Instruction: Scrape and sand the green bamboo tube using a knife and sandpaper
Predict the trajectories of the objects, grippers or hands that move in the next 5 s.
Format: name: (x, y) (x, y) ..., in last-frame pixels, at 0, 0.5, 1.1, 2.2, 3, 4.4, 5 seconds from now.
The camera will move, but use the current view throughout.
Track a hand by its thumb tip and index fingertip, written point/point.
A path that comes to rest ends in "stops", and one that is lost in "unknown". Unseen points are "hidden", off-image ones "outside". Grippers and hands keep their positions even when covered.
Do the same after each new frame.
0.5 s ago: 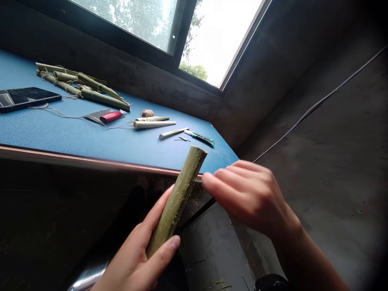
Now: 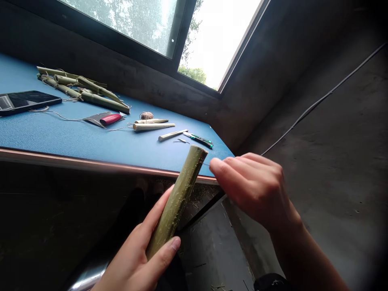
red-handled carving knife: (207, 165) (203, 179) (195, 185) (199, 173) hidden (191, 191) (183, 198)
right hand: (218, 172)/(213, 178) (214, 180)/(210, 185) (208, 184)/(205, 186) (209, 175)/(207, 181) (217, 167)/(212, 172) (205, 186)/(200, 189) (199, 192)/(195, 194)

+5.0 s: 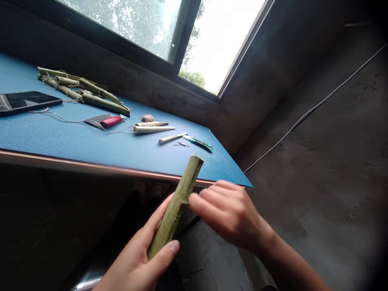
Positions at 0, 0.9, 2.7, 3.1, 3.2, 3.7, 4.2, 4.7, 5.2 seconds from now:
thick green bamboo tube: (175, 210) (173, 213) hidden (177, 210) (177, 212) (178, 211) (176, 215) (169, 217) (164, 216)
red-handled carving knife: (186, 202) (199, 181) (181, 220) (194, 186) (199, 175) (191, 197) (185, 221) (190, 201) (190, 191)
left hand: (178, 234)/(176, 195) (174, 248)/(173, 198) unknown
right hand: (202, 197)/(197, 198) (198, 198)/(200, 206) (197, 205)/(197, 212) (200, 192)/(196, 198) (200, 190)/(197, 194) (197, 198)/(200, 205) (194, 208)/(202, 214) (194, 206)/(201, 212) (190, 202)/(196, 209)

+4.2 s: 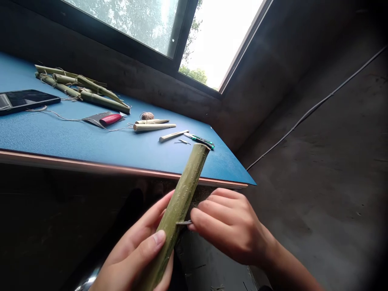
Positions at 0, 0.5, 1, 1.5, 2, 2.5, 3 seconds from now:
thick green bamboo tube: (176, 215) (169, 217) (163, 217) (167, 222) (166, 223) (163, 221) (166, 218)
red-handled carving knife: (186, 222) (191, 201) (191, 190) (180, 220) (179, 218) (192, 186) (190, 193)
left hand: (171, 222)/(174, 196) (166, 222)/(169, 194) (163, 219)/(176, 192) stops
right hand: (195, 208)/(204, 214) (195, 206)/(203, 212) (191, 202)/(197, 209) (188, 207)/(195, 213) (187, 211)/(191, 214) (191, 203)/(196, 207) (194, 198)/(197, 203)

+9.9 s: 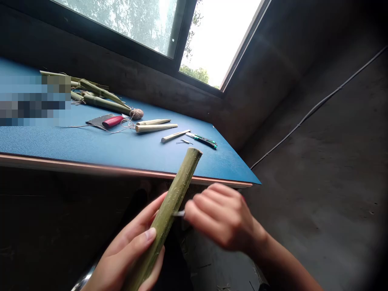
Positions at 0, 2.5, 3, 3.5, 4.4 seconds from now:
thick green bamboo tube: (166, 217) (161, 136) stops
red-handled carving knife: (181, 213) (199, 153) stops

